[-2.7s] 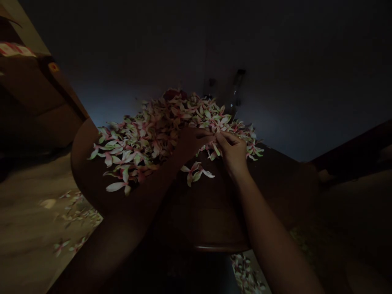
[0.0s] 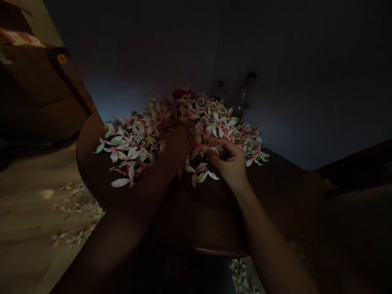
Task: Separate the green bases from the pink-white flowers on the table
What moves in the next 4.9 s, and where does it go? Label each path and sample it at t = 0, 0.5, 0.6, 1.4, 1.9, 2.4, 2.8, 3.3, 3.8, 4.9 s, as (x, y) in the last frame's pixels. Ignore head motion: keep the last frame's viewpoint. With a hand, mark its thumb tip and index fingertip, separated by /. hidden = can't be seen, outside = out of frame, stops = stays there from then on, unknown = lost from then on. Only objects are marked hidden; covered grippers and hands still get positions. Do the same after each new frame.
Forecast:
pink-white artificial flower: (206, 149) (223, 139) (226, 136) (223, 139) hidden hidden hidden hidden hidden hidden
pink-white artificial flower: hidden hidden hidden hidden hidden hidden (219, 131) (221, 143) (220, 145) (221, 148)
right hand: (207, 151)/(209, 146) (227, 139)/(228, 136) (230, 136)/(232, 135) (221, 140)/(222, 140) (286, 255)/(290, 251) (269, 248)/(267, 239) (220, 136)/(215, 133) (225, 137)/(222, 146) (226, 137)/(221, 137) (223, 137)/(221, 136)

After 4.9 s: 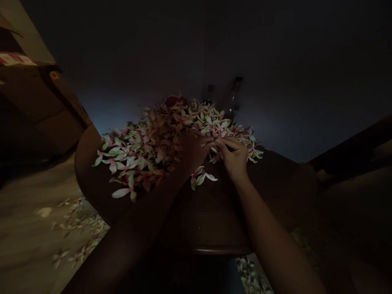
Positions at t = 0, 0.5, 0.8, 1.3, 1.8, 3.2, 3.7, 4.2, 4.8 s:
pink-white artificial flower: (215, 150) (217, 152) (217, 151) (216, 150) (215, 149) (259, 137) hidden hidden hidden
pink-white artificial flower: hidden hidden hidden hidden hidden hidden hidden (211, 137) (212, 151)
left hand: (213, 142)/(214, 139) (217, 143)/(218, 141) (218, 143)/(219, 140) (216, 142)/(217, 139) (216, 142)/(216, 139) (180, 125)/(186, 129) (201, 124)/(203, 125) (213, 134)/(214, 131) (213, 141)/(219, 139)
right hand: (216, 140)/(214, 139) (218, 140)/(219, 137) (219, 139)/(219, 138) (219, 139)/(223, 136) (218, 139)/(218, 141) (271, 138)/(269, 143) unknown

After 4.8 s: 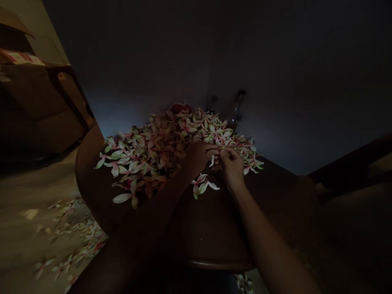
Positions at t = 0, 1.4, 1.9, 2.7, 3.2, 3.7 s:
pink-white artificial flower: (216, 159) (239, 150) hidden hidden hidden hidden
pink-white artificial flower: hidden hidden hidden (218, 150) (218, 158) (219, 158)
left hand: (217, 149)/(222, 147) (188, 138)/(190, 142) (199, 133)/(200, 140) (216, 143)/(219, 139) (218, 149)/(222, 147) (219, 149)/(222, 146)
right hand: (220, 149)/(219, 151) (250, 147)/(249, 150) unknown

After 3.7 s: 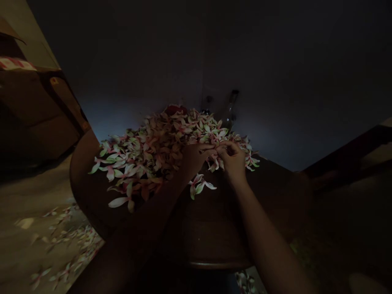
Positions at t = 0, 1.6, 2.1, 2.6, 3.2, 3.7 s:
pink-white artificial flower: (214, 158) (225, 149) hidden hidden hidden hidden
left hand: (214, 149)/(217, 146) (196, 142)/(197, 145) (189, 138)/(190, 143) (203, 139)/(203, 140) (209, 148)/(214, 145) (213, 150)/(215, 149)
right hand: (216, 147)/(219, 146) (232, 145)/(231, 147) unknown

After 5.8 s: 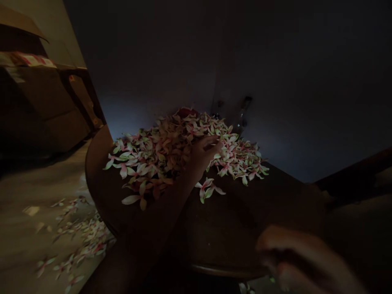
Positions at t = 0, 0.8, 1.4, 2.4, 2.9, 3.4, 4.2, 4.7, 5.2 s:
pink-white artificial flower: (220, 149) (228, 164) (228, 164) hidden hidden hidden hidden hidden hidden
left hand: (221, 143)/(220, 138) (230, 157)/(229, 152) (228, 155)/(230, 151) (206, 144)/(201, 144) (210, 141)/(209, 139) (214, 142)/(214, 141) (227, 155)/(229, 153) stops

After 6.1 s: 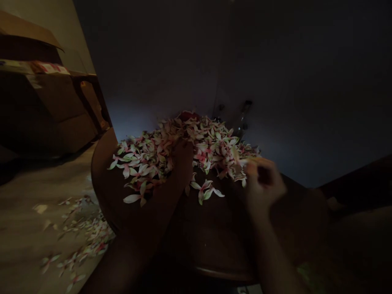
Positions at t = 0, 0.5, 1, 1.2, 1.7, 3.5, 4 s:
pink-white artificial flower: hidden hidden hidden (215, 155) (220, 165) hidden hidden
left hand: (193, 144)/(195, 146) (210, 142)/(210, 147) (215, 147)/(213, 146) (214, 145)/(213, 145) (222, 157)/(225, 156) (204, 142)/(206, 148) (209, 143)/(210, 148)

